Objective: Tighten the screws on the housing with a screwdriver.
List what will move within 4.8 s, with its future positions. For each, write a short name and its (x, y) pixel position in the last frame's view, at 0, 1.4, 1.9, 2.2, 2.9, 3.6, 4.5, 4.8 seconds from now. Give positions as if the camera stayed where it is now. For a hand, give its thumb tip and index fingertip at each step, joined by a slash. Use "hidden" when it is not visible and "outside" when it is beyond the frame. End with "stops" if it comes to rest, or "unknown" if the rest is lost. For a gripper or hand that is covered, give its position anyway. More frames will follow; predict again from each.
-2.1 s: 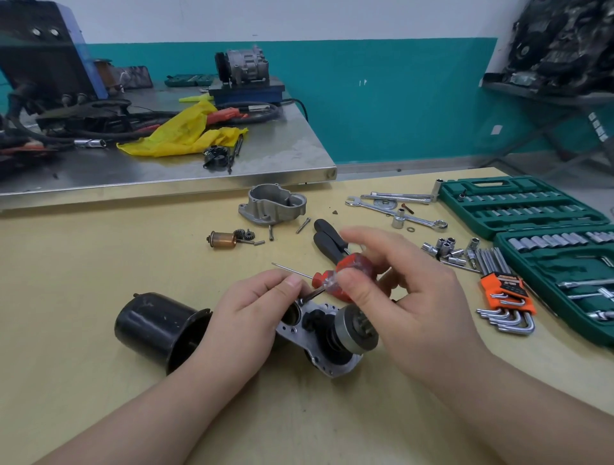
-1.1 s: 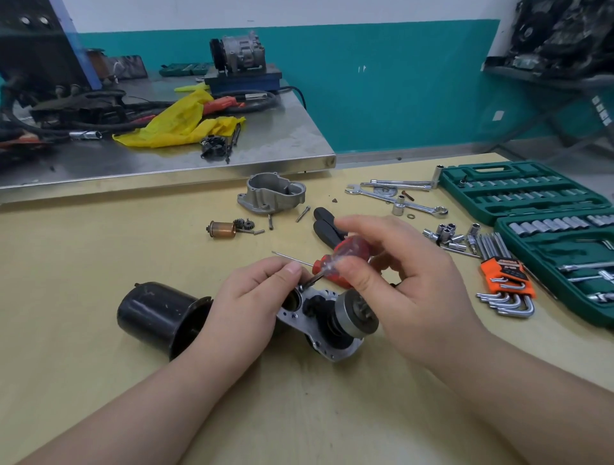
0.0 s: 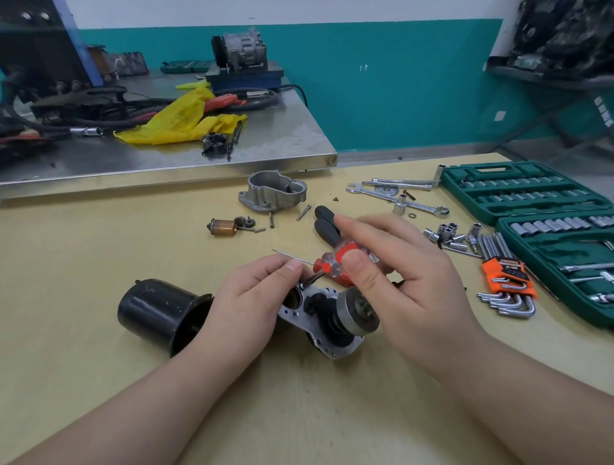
right hand: (350, 248)/(337, 218) (349, 254)/(335, 222) (347, 258)/(339, 219) (347, 260)/(337, 217) (352, 259)/(340, 219) stops

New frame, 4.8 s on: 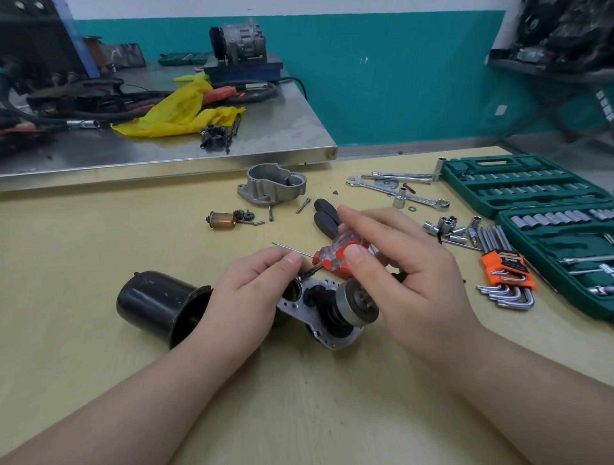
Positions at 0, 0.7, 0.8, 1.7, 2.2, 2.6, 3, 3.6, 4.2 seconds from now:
stubby screwdriver with red and clear handle: (339, 250) (337, 251) (338, 252) (334, 252) (394, 199) (393, 238) hidden hidden hidden
left hand: (292, 253)/(310, 274) (293, 254)/(309, 274) (294, 253)/(308, 273) (294, 254)/(311, 272) (300, 280)/(311, 270) stops
right hand: (351, 246)/(341, 207) (343, 256)/(334, 220) (340, 256)/(333, 222) (342, 257)/(330, 224) (404, 196)/(408, 164) (385, 243)/(372, 235) (297, 194)/(286, 191) (262, 198)/(236, 192) (261, 201)/(255, 209)

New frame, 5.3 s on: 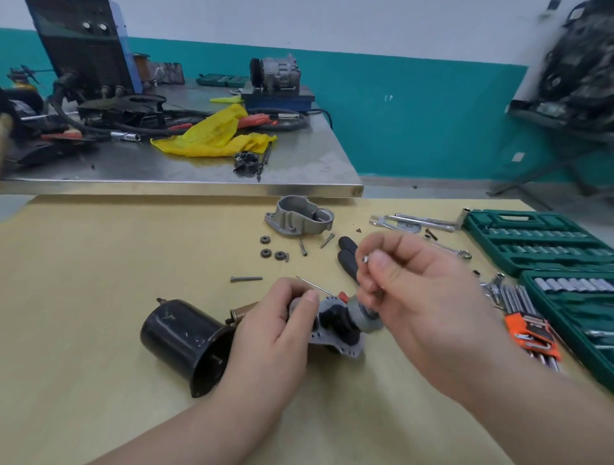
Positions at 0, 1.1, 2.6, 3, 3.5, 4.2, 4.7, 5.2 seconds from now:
starter motor housing with pinion shaft: (334, 322) (337, 309) (335, 314) (332, 311) (329, 309) (331, 314) (336, 316) (353, 322)
small silver screw: (366, 259) (371, 313) (348, 320) (336, 328) (339, 320) (342, 328) hidden hidden
left hand: (310, 295)/(314, 293) (353, 345)/(334, 296) (355, 352)/(337, 299) (352, 350)/(336, 297) (350, 348)/(326, 289) (356, 362)/(331, 297) (349, 334)/(337, 310) (350, 336)/(353, 316)
right hand: (360, 266)/(358, 258) (367, 312)/(347, 298) (353, 326)/(349, 309) (351, 321)/(343, 324) (347, 320)/(343, 315) (354, 325)/(345, 322) (362, 323)/(345, 312) (406, 299)/(392, 292)

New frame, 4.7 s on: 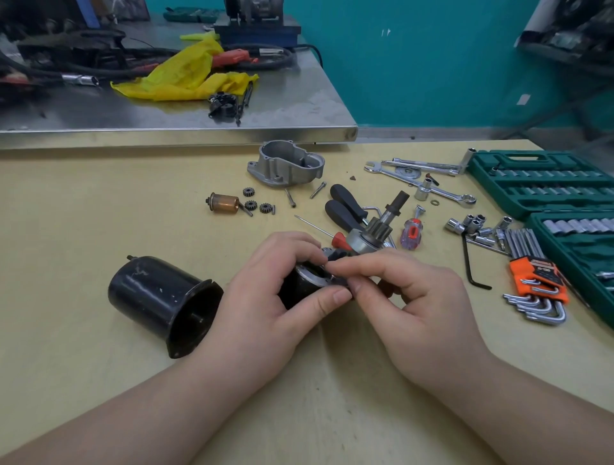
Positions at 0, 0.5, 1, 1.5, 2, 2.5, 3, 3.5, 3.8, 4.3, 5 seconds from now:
stubby screwdriver with red and clear handle: (412, 231) (412, 231) (416, 229) (460, 181) (399, 257) (383, 259) (380, 256) stops
starter motor housing with pinion shaft: (326, 268) (345, 274) (353, 272) (346, 275) (347, 293) stops
left hand: (341, 287)/(327, 262) (343, 289)/(346, 268) (338, 281)/(341, 272) (326, 278)/(331, 275) (330, 298)/(326, 293) stops
right hand: (356, 275)/(337, 263) (406, 246)/(391, 238) (394, 232)/(394, 219) (464, 182)/(478, 162) (416, 250)/(408, 219) (398, 252)/(385, 225) (397, 249)/(383, 214) (397, 250)/(385, 214) (395, 250)/(383, 213) (393, 251)/(382, 211) (396, 250)/(386, 215)

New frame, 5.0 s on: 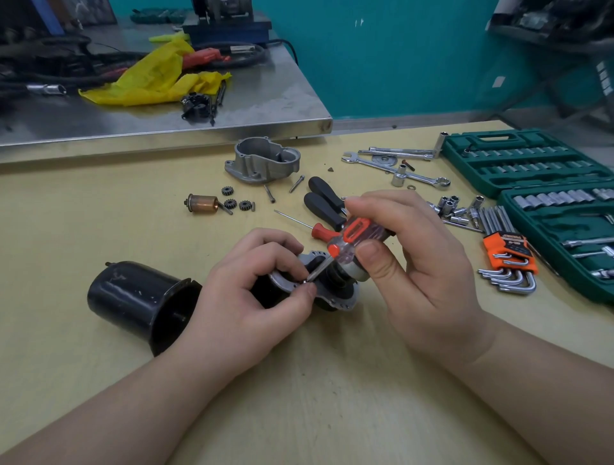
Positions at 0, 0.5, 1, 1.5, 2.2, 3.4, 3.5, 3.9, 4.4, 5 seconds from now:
left hand: (311, 286)/(303, 285) (311, 286)/(305, 285) (311, 285)/(303, 284) (324, 292)/(306, 281) stops
right hand: (366, 235)/(353, 201) (363, 235)/(351, 201) (366, 229)/(350, 193) (374, 225)/(352, 200) (366, 226)/(355, 198) (360, 237)/(355, 207) (360, 237)/(353, 204) (356, 239)/(358, 198) (355, 230)/(360, 197) (367, 225)/(355, 197)

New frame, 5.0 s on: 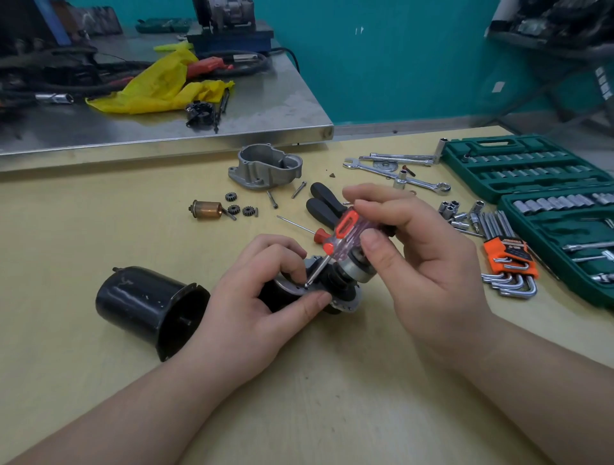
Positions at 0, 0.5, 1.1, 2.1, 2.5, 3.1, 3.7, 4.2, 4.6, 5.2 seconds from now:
left hand: (326, 292)/(302, 285) (326, 291)/(302, 282) (327, 292)/(301, 285) (324, 293)/(297, 269) (325, 296)/(301, 252) stops
right hand: (368, 230)/(357, 204) (361, 232)/(354, 205) (365, 230)/(355, 203) (359, 230)/(359, 200) (361, 231)/(357, 200) (361, 235)/(354, 207) (364, 232)/(357, 213) (364, 236)/(361, 201) (356, 236)/(364, 211) (364, 234)/(354, 209)

